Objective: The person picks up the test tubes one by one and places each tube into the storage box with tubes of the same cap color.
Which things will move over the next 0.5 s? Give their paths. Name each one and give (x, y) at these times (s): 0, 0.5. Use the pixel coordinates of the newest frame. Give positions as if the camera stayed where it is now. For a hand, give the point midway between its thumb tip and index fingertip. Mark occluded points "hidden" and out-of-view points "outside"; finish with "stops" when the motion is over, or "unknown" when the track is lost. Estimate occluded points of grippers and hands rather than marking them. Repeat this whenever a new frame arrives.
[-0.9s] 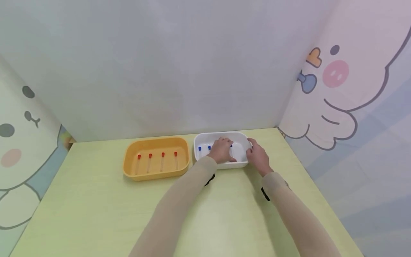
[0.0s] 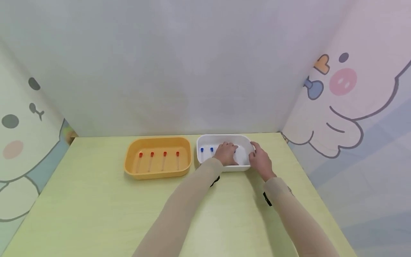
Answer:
left hand: (240, 157) (234, 150)

